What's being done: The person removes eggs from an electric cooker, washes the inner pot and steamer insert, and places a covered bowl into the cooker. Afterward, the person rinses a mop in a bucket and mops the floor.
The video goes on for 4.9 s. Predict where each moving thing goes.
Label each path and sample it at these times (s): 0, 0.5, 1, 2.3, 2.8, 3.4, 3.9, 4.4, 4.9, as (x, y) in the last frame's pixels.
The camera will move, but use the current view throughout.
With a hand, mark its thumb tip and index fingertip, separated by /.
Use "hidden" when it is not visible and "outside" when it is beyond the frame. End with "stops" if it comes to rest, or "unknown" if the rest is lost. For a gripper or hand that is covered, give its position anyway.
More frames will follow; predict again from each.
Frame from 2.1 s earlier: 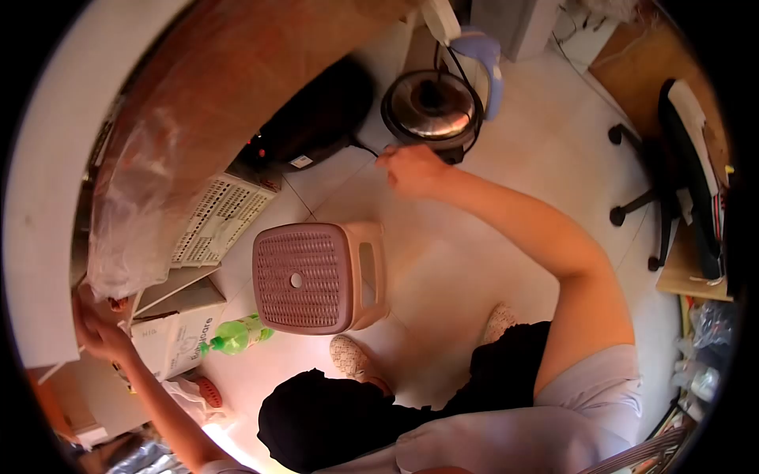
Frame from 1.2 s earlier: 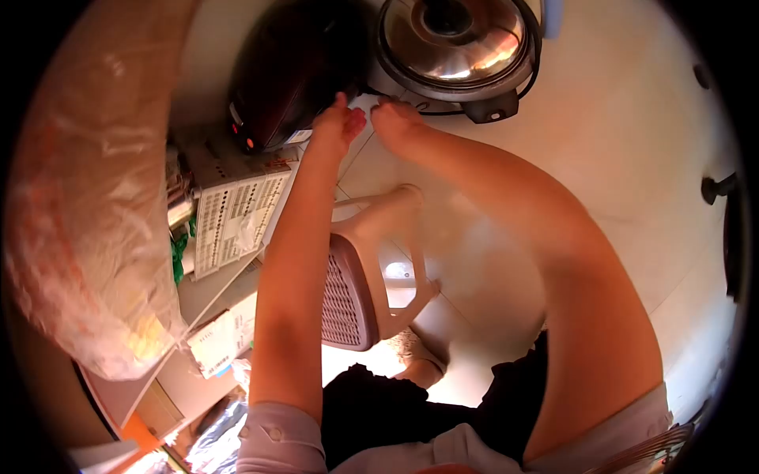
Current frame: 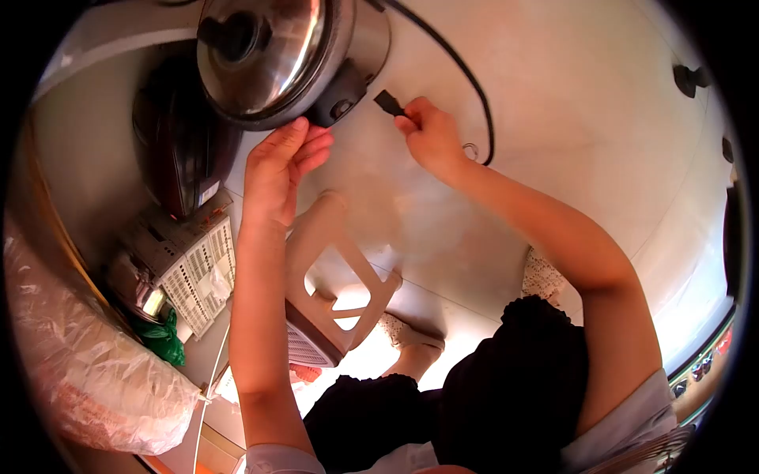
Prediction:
black power cord: (477, 88) (480, 84) (514, 79) (478, 61) (444, 28) (417, 29) (419, 113) stops
electric cooker base: (332, 62) (341, 55) (348, 62) (340, 69) (284, 118) stops
steel lid with black knob: (261, 50) (261, 50) (261, 50) (261, 50) (261, 50) (261, 50) (243, 127) (182, 150) (144, 205)
left hand: (297, 122)/(311, 124) (318, 110)/(332, 116) (334, 113)/(350, 117) (344, 108)/(358, 110) (169, 91)/(187, 86) (172, 107)/(202, 96) (210, 143)/(184, 130) (152, 169)/(136, 154) (122, 224)/(118, 211)
right hand: (398, 125)/(406, 124) (386, 112)/(397, 116) (407, 109)/(418, 107) (403, 97)/(399, 97) (397, 87)/(405, 101) (379, 102)/(392, 113) (343, 45)/(311, 29) (340, 52)/(306, 39) (333, 34)/(312, 17)

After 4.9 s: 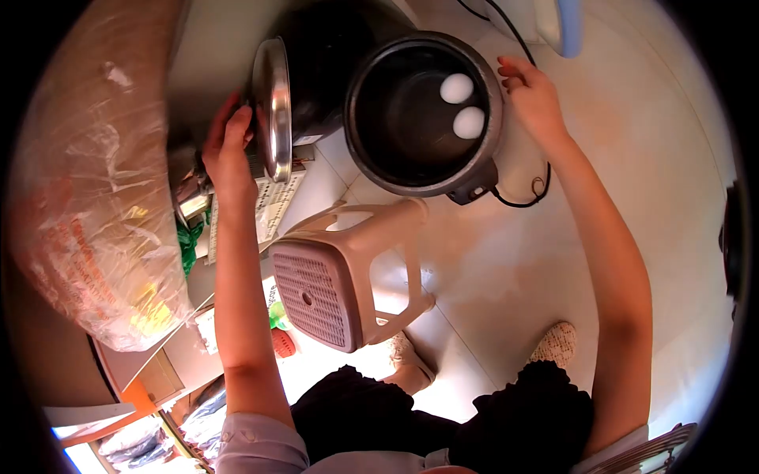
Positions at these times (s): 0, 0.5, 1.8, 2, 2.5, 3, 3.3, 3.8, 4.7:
steel lid with black knob: (272, 109) (272, 95) (387, 118) (420, 104) stops
white egg: (457, 89) hidden (435, 67) (448, 63) (320, 228) (246, 372) (155, 381) (147, 375) (135, 364)
white egg: (470, 122) hidden (456, 63) (480, 57) (331, 281) (251, 393) hidden hidden (139, 365)
left hand: (245, 110)/(239, 97) (249, 89)/(233, 93) (374, 124)/(331, 89) (423, 117)/(373, 77) (279, 230)/(354, 200) (231, 368)/(247, 343) (159, 376)/(154, 359) (140, 290)/(132, 277) (157, 332)/(161, 328)
right hand: (512, 82)/(501, 58) (443, 92)/(426, 77) (457, 57)/(448, 46) (495, 42)/(473, 35) (353, 281)/(328, 246) (289, 405)/(231, 384) (292, 375)/(249, 352) (299, 368)/(266, 347) (161, 375)/(156, 374)

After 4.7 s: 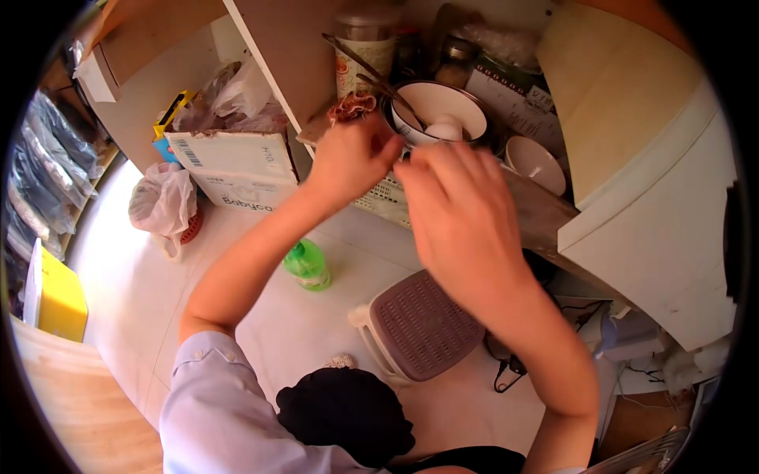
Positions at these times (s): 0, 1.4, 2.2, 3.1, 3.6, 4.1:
steel lid with black knob: (540, 327) (540, 327) (540, 327) (539, 325) (552, 284) (519, 233)
perforated steel steamer insert: (409, 140) (339, 119) (146, 157) (290, 271) (371, 268) (481, 299)
white enamel bowl: (439, 115) (450, 103) hidden hidden hidden hidden
pair of chopsticks: (374, 78) (409, 37) (372, 71) hidden hidden hidden
left hand: (394, 137)/(385, 138) (237, 135)/(231, 158) (149, 186)/(144, 188) (221, 272)/(228, 285) (296, 289)/(316, 288) (465, 288)/(473, 289)
right hand: (427, 203)/(417, 178) (472, 112)/(474, 103) (422, 137)/(425, 129) (546, 332)/(556, 327) (569, 286)/(573, 287) (538, 232)/(541, 223)

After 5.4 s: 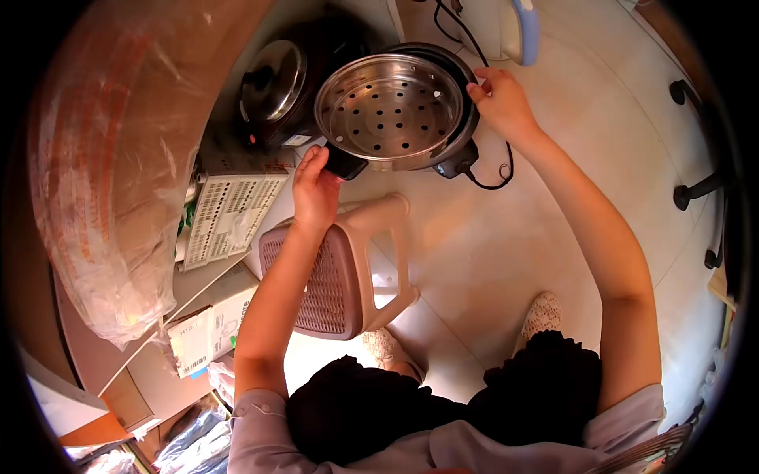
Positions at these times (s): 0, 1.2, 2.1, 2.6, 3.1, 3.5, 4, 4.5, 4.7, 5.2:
black inner pot: (441, 73) (528, 105) hidden outside (134, 439) (122, 412) (92, 344) (66, 270) (57, 245) (36, 165)
perforated steel steamer insert: (389, 109) (440, 200) hidden outside (142, 460) (122, 420) (84, 337) (64, 256) (57, 219) (59, 130)
left hand: (316, 155)/(325, 149) (356, 238)/(342, 194) unknown
right hand: (471, 85)/(480, 74) (593, 193)/(564, 207) unknown

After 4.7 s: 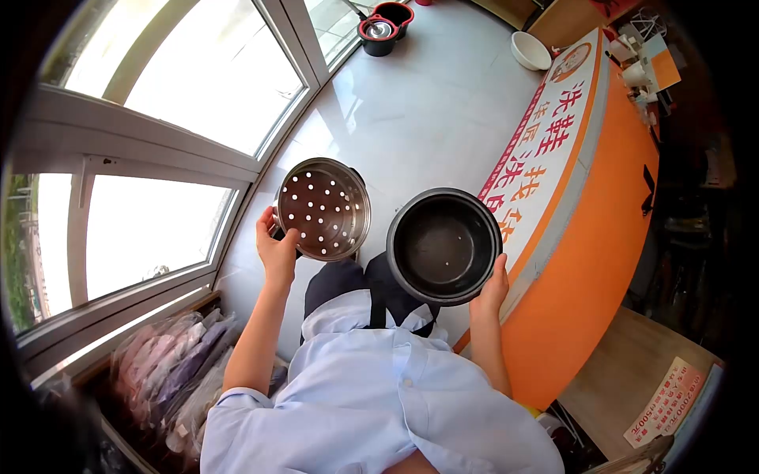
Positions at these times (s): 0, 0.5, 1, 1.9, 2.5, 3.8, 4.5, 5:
black inner pot: (444, 246) (539, 81) (562, 19) (556, 30) (558, 41) (538, 41) (532, 44) (538, 39)
perforated steel steamer insert: (323, 210) (467, 47) (523, 9) (536, 36) (543, 34) (530, 23) (522, 31) (528, 32)
left hand: (295, 233)/(274, 211) (451, 38)/(433, 33) outside (533, 33)/(531, 32) (534, 33)/(542, 32) (528, 22)/(530, 29) (517, 27)/(518, 29) (522, 24)/(524, 25)
right hand: (506, 257)/(490, 250) (578, 102)/(568, 103) (583, 30)/(580, 31) (550, 28)/(552, 29) (551, 38)/(553, 38) (547, 50)/(545, 50) (550, 45)/(554, 48) (548, 44)/(551, 43)

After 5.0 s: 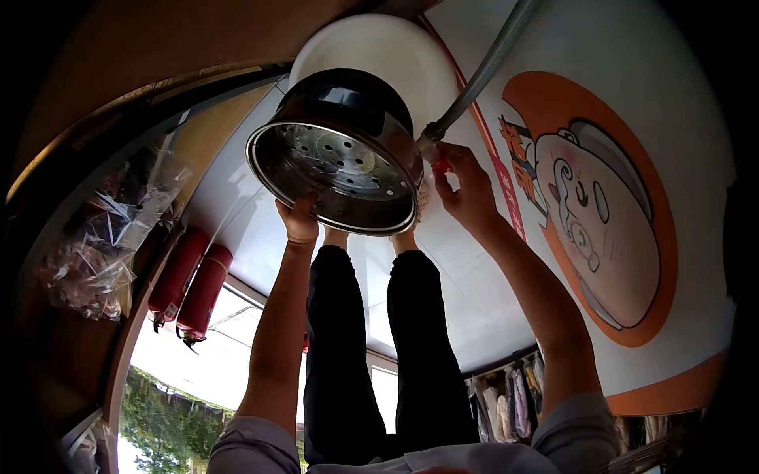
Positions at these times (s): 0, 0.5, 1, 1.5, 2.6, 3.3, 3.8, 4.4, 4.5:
black inner pot: (356, 100) (364, 89) (363, 88) (370, 84) (396, 102) (390, 103) (385, 105) stops
perforated steel steamer insert: (336, 166) (370, 165) (371, 168) (362, 158) (332, 147) (326, 143) (318, 140) stops
grey hose with red-handled tap: (439, 130) (471, 122) (471, 123) (467, 130) (452, 145) (453, 141) (452, 140) (450, 135) (448, 135)
left hand: (309, 198)/(304, 179) (320, 188)/(311, 159) (318, 188)/(315, 157) (316, 181)/(315, 157) (301, 170)/(301, 160) (296, 170)/(292, 149) (294, 170)/(288, 146) stops
right hand: (438, 171)/(440, 155) (456, 189)/(453, 173) (457, 188)/(454, 172) (462, 186)/(464, 177) (456, 183)/(461, 176) (457, 181)/(463, 167) (449, 178)/(461, 162) (448, 174)/(459, 155) (447, 171)/(458, 154)

